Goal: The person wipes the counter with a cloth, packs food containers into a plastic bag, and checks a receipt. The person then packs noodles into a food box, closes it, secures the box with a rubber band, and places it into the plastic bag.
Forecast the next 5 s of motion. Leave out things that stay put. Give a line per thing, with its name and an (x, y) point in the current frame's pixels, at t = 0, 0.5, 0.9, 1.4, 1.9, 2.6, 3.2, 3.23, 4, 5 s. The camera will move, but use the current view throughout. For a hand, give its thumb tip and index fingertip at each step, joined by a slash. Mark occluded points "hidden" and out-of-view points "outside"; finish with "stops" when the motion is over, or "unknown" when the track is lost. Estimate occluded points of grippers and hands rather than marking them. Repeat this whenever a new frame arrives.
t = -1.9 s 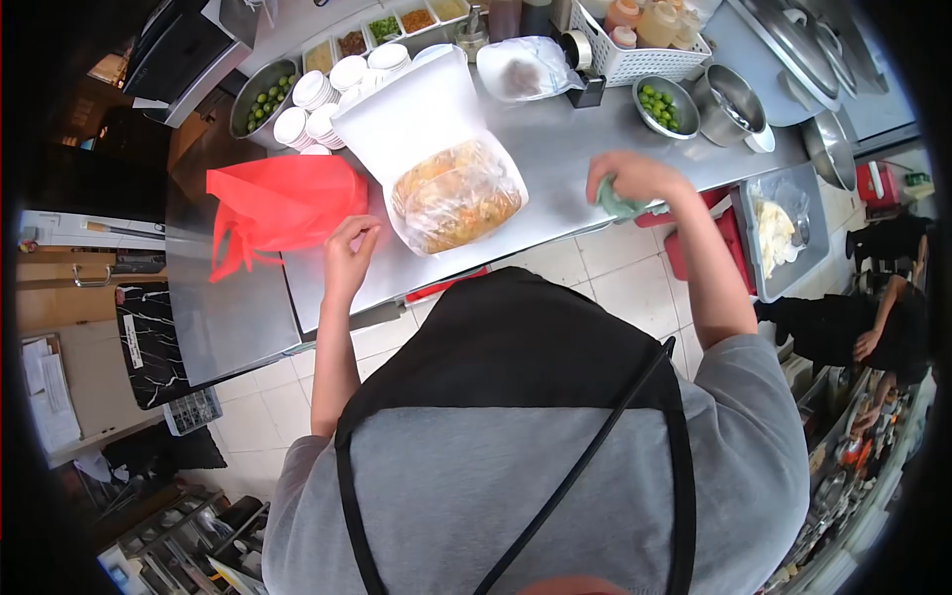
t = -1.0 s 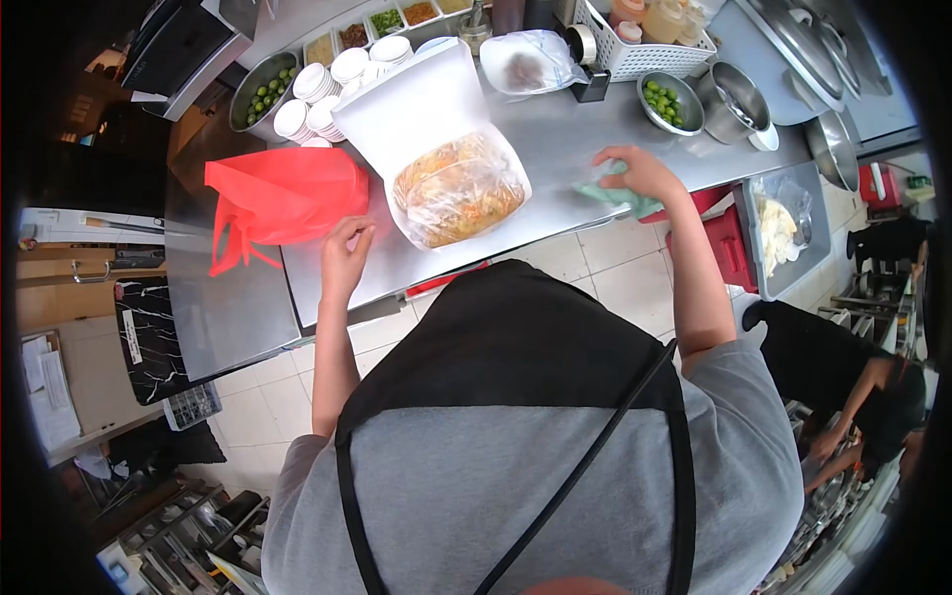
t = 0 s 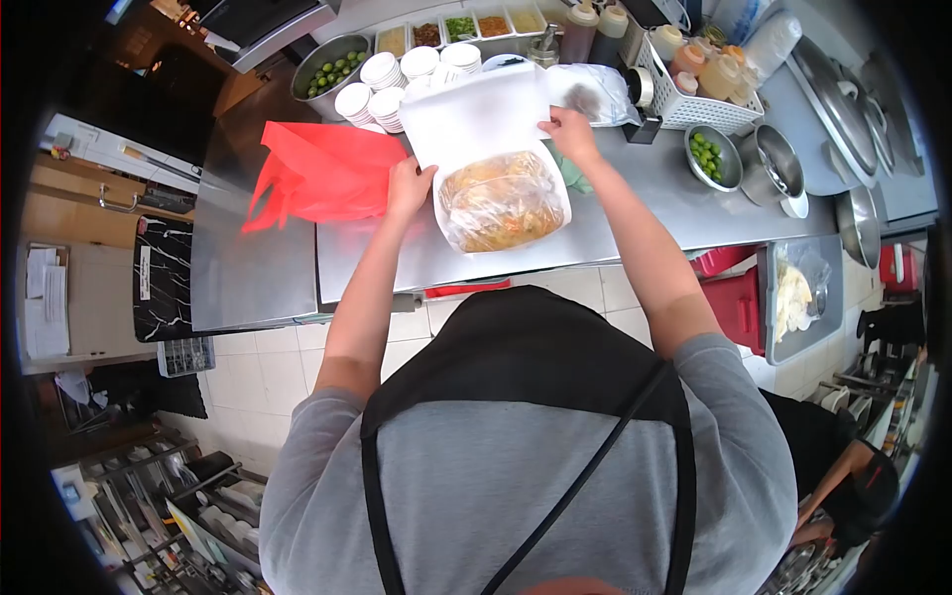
white Mann Hann food box: (494, 176) (501, 196) stops
left hand: (438, 168)/(430, 166) (439, 191)/(447, 173) (487, 266)/(490, 242) (497, 238)/(514, 220) (504, 240)/(519, 221) (507, 239)/(520, 219) (504, 239)/(517, 219) (503, 239)/(516, 219) (512, 244)/(522, 217) (586, 149)/(583, 136)
right hand: (538, 127)/(543, 119) (563, 164)/(553, 143) (556, 241)/(556, 218) (601, 169)/(609, 153) (650, 104)/(647, 110) (649, 151)/(644, 151) (513, 240)/(518, 248) (513, 240)/(518, 248) (582, 231)/(590, 230) (722, 27)/(718, 22)

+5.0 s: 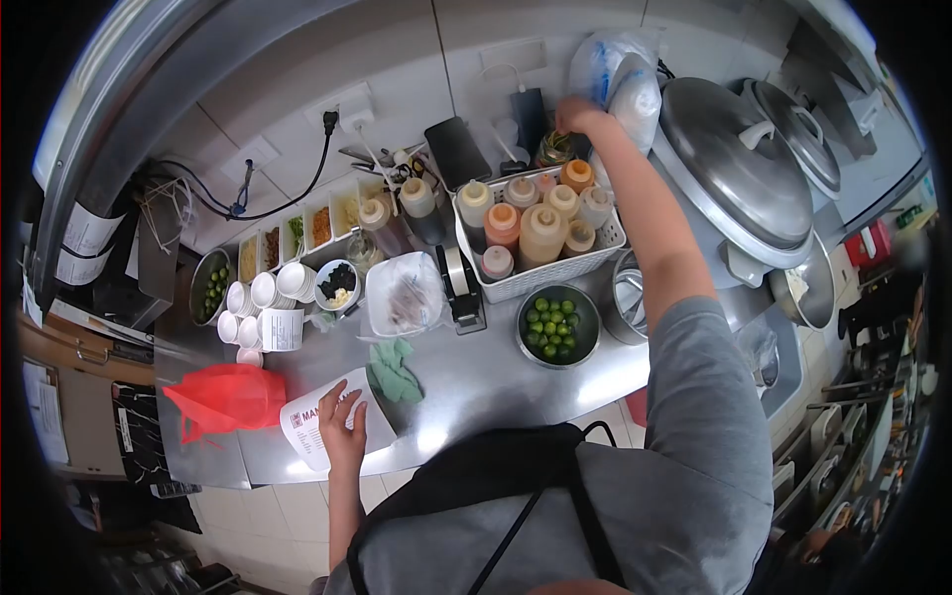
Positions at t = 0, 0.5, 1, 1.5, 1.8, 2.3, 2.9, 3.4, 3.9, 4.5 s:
yellow rubber band: hidden hidden hidden (422, 255) (330, 394) (278, 433) (350, 408) (337, 400) (343, 407) (344, 424)
left hand: (362, 407)/(357, 395) (371, 409)/(366, 397) (379, 410)/(373, 398) (384, 377)/(385, 359) (330, 397)/(343, 386) (245, 427)/(248, 439) (309, 410)/(311, 410) (283, 398)/(287, 400) (305, 414)/(307, 407) (306, 419)/(307, 422)
right hand: (564, 131)/(559, 125) (560, 120)/(559, 116) (552, 125)/(545, 112) (424, 246)/(402, 192) (328, 416)/(314, 356) (337, 403)/(333, 383) (376, 385)/(385, 367) (370, 361)/(372, 362) (373, 382)/(366, 369) (369, 385)/(366, 389)

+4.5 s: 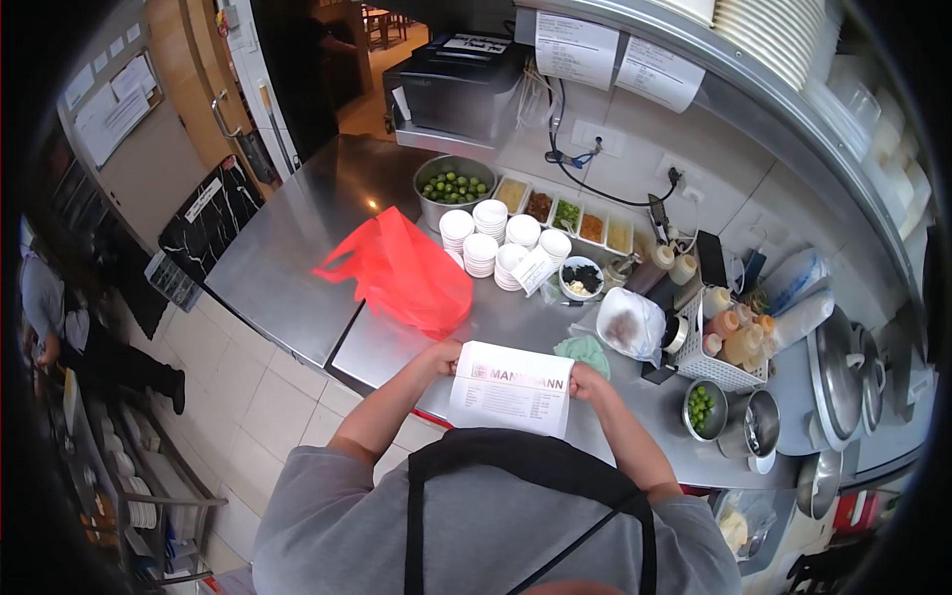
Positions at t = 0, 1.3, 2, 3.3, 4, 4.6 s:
white Mann Hann food box: (510, 387) (513, 396) (509, 378) (371, 250) (389, 312) (424, 291)
red plastic bag: (408, 275) (408, 275) (408, 275) (345, 264) (329, 277) (368, 294)
yellow rubber band: (510, 384) (513, 400) (509, 378) (365, 230) (383, 300) (426, 271)
left hand: (479, 355)/(477, 359) (472, 366)/(485, 373) (465, 351)/(478, 353) (338, 249)/(333, 229) (292, 245)/(300, 204) (319, 281)/(319, 256)
right hand: (558, 368)/(553, 370) (568, 385)/(558, 385) (555, 369)/(557, 356) (412, 251)/(397, 241) (416, 291)/(404, 293) (451, 282)/(442, 286)

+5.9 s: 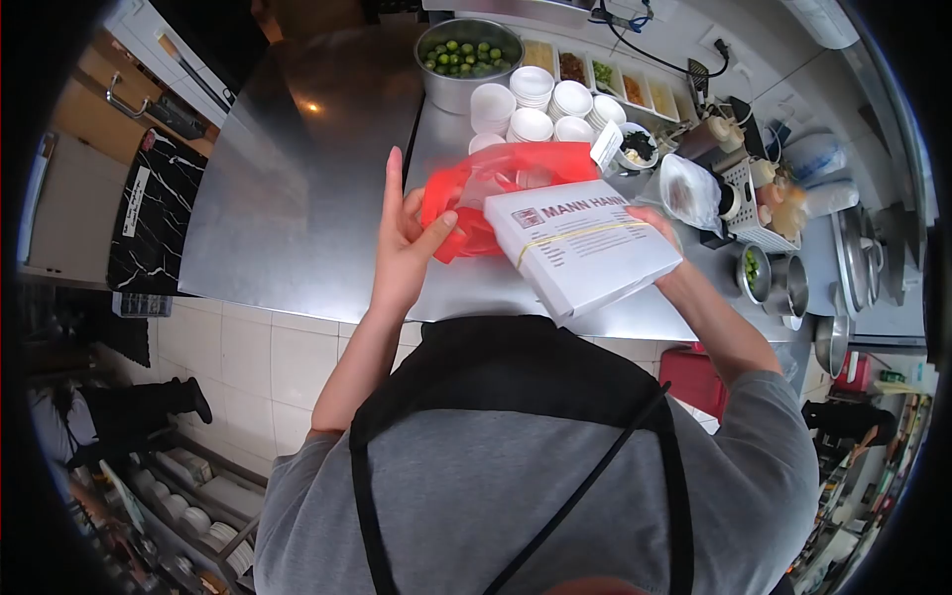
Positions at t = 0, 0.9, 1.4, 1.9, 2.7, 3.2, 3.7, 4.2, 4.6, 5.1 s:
green cleaning cloth: (655, 246) (655, 246) (655, 246) (655, 246) (655, 246) (655, 246) (655, 246) (655, 246) (655, 246) (631, 246)
white Mann Hann food box: (582, 242) (556, 206) (507, 179) (507, 175) (526, 198) (527, 194) (521, 193) (529, 194) (504, 207) (469, 198)
red plastic bag: (494, 190) (481, 197) (470, 177) (477, 172) (522, 200) (519, 189) (524, 186) (518, 185) (491, 197) (470, 197)
yellow rubber band: (576, 231) (549, 192) hidden hidden hidden hidden hidden hidden hidden hidden
left hand: (446, 215)/(393, 158) (455, 212)/(394, 140) (511, 254)/(506, 210) (507, 227)/(493, 190) (454, 206)/(446, 172) (438, 272)/(441, 256) (468, 222)/(465, 196) (416, 127)/(414, 99) (396, 121)/(395, 103) (351, 176)/(349, 157)
right hand: (630, 206)/(600, 210) (596, 163)/(574, 172) (550, 147)/(538, 150) (590, 214)/(581, 211) (541, 267)/(518, 240) (497, 263)/(479, 242) (510, 239)/(503, 203) (662, 174)/(650, 159) (649, 178)/(645, 165) (634, 252)/(631, 235)

